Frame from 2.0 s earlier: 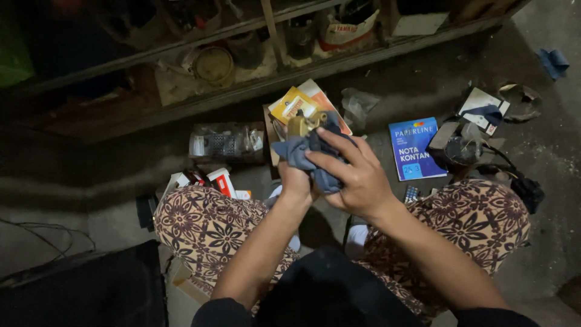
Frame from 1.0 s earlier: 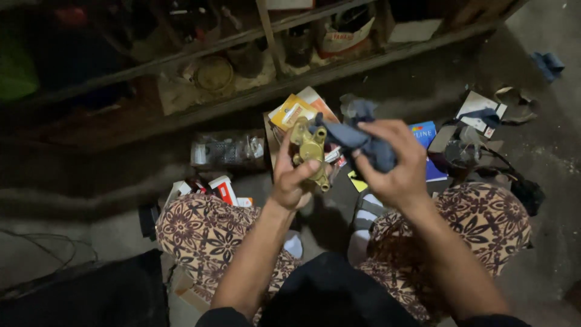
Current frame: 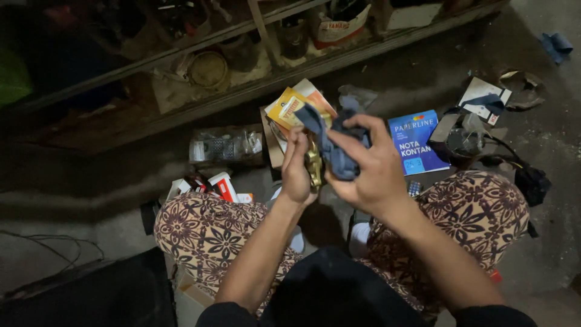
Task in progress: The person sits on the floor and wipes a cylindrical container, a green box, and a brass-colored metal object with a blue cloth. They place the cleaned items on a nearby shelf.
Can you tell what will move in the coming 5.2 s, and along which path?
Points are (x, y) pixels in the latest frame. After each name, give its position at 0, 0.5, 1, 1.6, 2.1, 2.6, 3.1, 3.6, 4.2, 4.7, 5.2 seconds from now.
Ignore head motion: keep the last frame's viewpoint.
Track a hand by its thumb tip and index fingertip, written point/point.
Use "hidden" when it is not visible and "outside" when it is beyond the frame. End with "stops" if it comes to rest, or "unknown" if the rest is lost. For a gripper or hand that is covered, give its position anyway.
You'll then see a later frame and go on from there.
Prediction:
brass-colored brake caliper: (314, 156) (309, 150) (320, 163) (321, 148) (315, 158) (314, 155) (327, 159) (330, 156) (309, 140) (321, 136) (321, 146)
blue wiping cloth: (339, 145) (350, 152) (354, 162) (372, 149) (352, 167) (383, 145) (363, 154) (369, 144) (322, 185) (333, 161) (342, 167)
left hand: (301, 135)/(311, 127) (293, 142)/(305, 131) (323, 160)/(324, 140) (320, 151)/(306, 133) (327, 163)/(317, 145) (311, 154)/(304, 138) (313, 139)/(331, 135) (312, 138)/(329, 128) (286, 127)/(315, 126) (302, 142)/(310, 129) (310, 146)/(307, 135)
right hand: (330, 171)/(332, 132) (338, 178)/(345, 155) (345, 193)/(340, 155) (363, 163)/(368, 150) (353, 196)/(338, 156) (376, 168)/(377, 147) (355, 161)/(352, 151) (356, 141)/(365, 141) (327, 199)/(321, 177) (338, 180)/(330, 154) (338, 179)/(338, 162)

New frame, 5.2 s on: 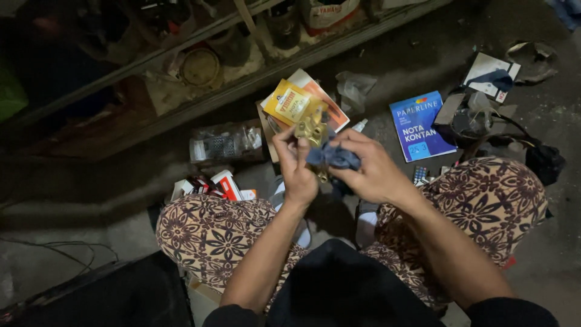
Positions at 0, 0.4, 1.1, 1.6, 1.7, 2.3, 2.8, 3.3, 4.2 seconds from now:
brass-colored brake caliper: (313, 138) (315, 148) (308, 147) (303, 131) (300, 132) (292, 125) (306, 151) (296, 127) (311, 132)
blue wiping cloth: (336, 159) (371, 145) (347, 134) (357, 149) (366, 137) (339, 145) (325, 132) (337, 132) (336, 137)
left hand: (302, 139)/(298, 128) (289, 133)/(313, 120) (286, 130)/(312, 119) (294, 130)/(298, 111) (291, 129)/(285, 106) (270, 125)/(267, 115) (297, 137)/(309, 126) (292, 135)/(289, 125) (319, 145)/(300, 142)
right hand: (333, 171)/(331, 154) (367, 157)/(364, 132) (341, 153)/(343, 121) (348, 161)/(344, 144) (361, 141)/(362, 128) (334, 165)/(333, 145) (324, 160)/(319, 126) (329, 156)/(329, 130) (333, 150)/(335, 125)

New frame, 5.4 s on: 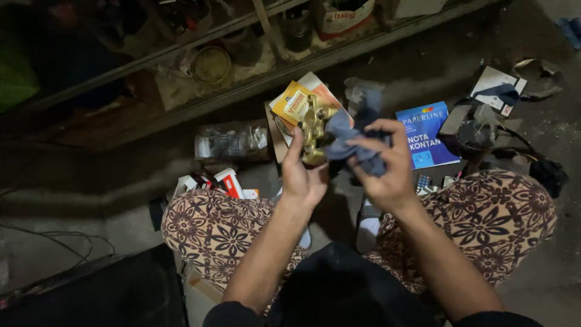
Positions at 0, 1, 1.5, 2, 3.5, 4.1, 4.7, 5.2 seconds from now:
brass-colored brake caliper: (314, 133) (308, 119) (308, 114) (316, 130) (310, 136) (297, 141) (312, 133) (315, 140)
blue wiping cloth: (358, 143) (329, 150) (327, 139) (369, 139) (366, 136) (335, 159) (334, 149) (346, 157)
left hand: (296, 131)/(318, 119) (300, 133)/(318, 128) (299, 135)/(321, 125) (299, 136)/(316, 124) (287, 132)/(313, 115) (279, 136)/(291, 115) (300, 143)/(303, 127) (317, 150)/(298, 127)
right hand: (356, 156)/(358, 137) (330, 177)/(323, 154) (325, 163)/(327, 131) (360, 138)/(372, 126) (356, 152)/(365, 141) (337, 173)/(335, 157) (333, 167)/(328, 142) (335, 155)/(339, 143)

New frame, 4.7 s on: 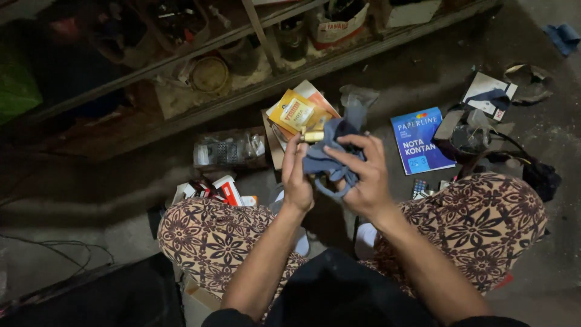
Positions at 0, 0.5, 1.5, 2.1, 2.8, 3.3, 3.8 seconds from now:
brass-colored brake caliper: (312, 139) (314, 146) (308, 155) (319, 149) (331, 173) (333, 191) (335, 189)
blue wiping cloth: (333, 155) (345, 163) (357, 147) (340, 158) (380, 164) (368, 188) (380, 182)
left hand: (300, 149)/(303, 133) (317, 157)/(298, 133) (267, 147)/(296, 129) (306, 162)/(308, 135) (330, 183)/(329, 149) (355, 220)/(336, 173) (343, 216)/(326, 175)
right hand: (332, 173)/(327, 148) (334, 162)/(339, 149) (353, 147)/(358, 142) (334, 178)/(327, 158) (439, 142)/(379, 133) (354, 180)/(347, 167) (389, 161)/(377, 161)

